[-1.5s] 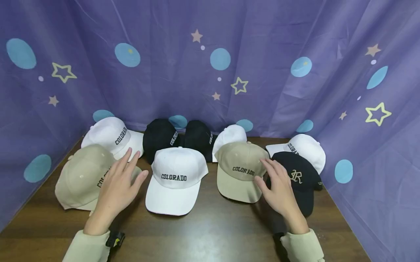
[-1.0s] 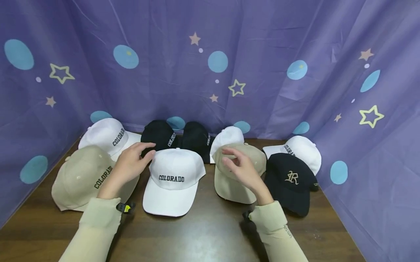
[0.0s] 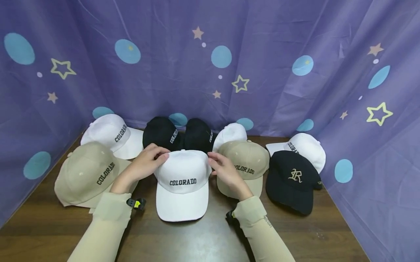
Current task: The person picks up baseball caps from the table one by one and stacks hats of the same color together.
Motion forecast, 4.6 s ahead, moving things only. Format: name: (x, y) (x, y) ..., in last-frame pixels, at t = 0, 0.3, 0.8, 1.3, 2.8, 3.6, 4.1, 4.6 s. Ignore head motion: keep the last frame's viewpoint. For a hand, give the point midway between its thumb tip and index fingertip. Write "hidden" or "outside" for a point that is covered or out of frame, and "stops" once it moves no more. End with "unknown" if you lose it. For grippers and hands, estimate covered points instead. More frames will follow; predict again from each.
white COLORADO baseball cap: (183, 184) (187, 191) (189, 208) (185, 208) (194, 205) (192, 209) stops
left hand: (164, 154) (169, 159) (173, 172) (169, 174) (178, 172) (179, 152) (206, 130) (214, 136)
right hand: (203, 156) (203, 158) (206, 174) (201, 173) (210, 171) (232, 151) (248, 140) (248, 139)

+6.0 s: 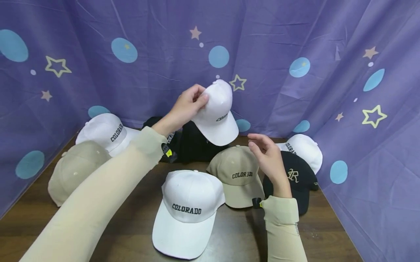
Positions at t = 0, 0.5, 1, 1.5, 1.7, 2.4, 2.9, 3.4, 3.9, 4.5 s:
white COLORADO baseball cap: (215, 113) (195, 135) (191, 178) (192, 204) (191, 211) (190, 209) (194, 202) (191, 203) (193, 203) (196, 202)
left hand: (204, 96) (177, 101) (176, 137) (178, 161) (177, 169) stops
right hand: (244, 139) (242, 136) (220, 151) (223, 182) (222, 189) (216, 187) (216, 177) stops

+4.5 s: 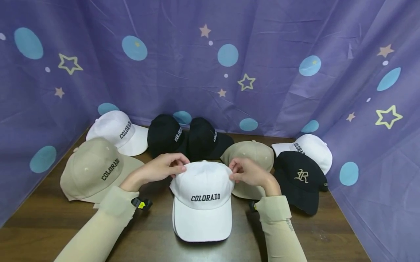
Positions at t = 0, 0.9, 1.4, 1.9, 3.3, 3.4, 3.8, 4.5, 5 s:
white COLORADO baseball cap: (309, 148) (309, 148) (309, 148) (309, 148) (309, 148) (309, 148) (303, 146) (302, 145) (302, 131)
left hand: (182, 168) (183, 167) (183, 167) (184, 167) (183, 158) (184, 158) (184, 158) (184, 159) (183, 152)
right hand: (226, 176) (226, 177) (226, 177) (227, 176) (305, 136) (307, 139) (309, 146) (310, 142) (309, 121)

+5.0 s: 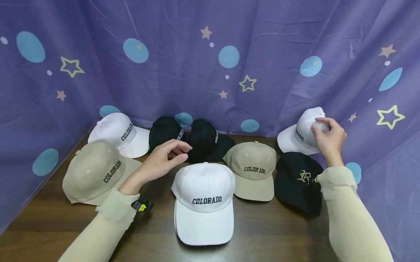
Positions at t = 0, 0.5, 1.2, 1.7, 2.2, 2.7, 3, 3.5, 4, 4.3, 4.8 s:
white COLORADO baseball cap: (305, 132) (291, 105) (241, 135) (230, 152) (222, 172) (215, 191) (212, 200) (209, 205) (207, 206) stops
left hand: (184, 153) (199, 110) (220, 95) (204, 113) (194, 126) (185, 154) (183, 164) (182, 170) (181, 173) (180, 175) (179, 176)
right hand: (311, 121) (306, 102) (257, 121) (249, 122) (248, 142) (237, 159) (234, 169) (230, 175) (227, 177) (225, 178) (224, 179)

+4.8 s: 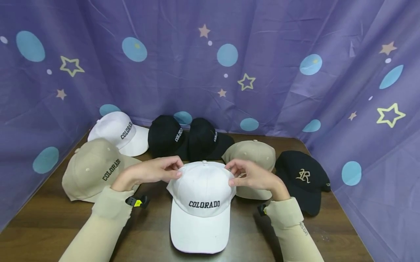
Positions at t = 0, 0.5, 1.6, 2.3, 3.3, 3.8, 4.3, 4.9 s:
white COLORADO baseball cap: (118, 132) (118, 132) (118, 132) (118, 132) (118, 132) (118, 132) (112, 121) (102, 103)
left hand: (177, 175) (176, 175) (175, 174) (170, 166) (93, 114) (88, 131) unknown
right hand: (222, 178) (222, 178) (223, 180) (226, 173) (220, 149) (202, 143) (204, 145) (209, 143)

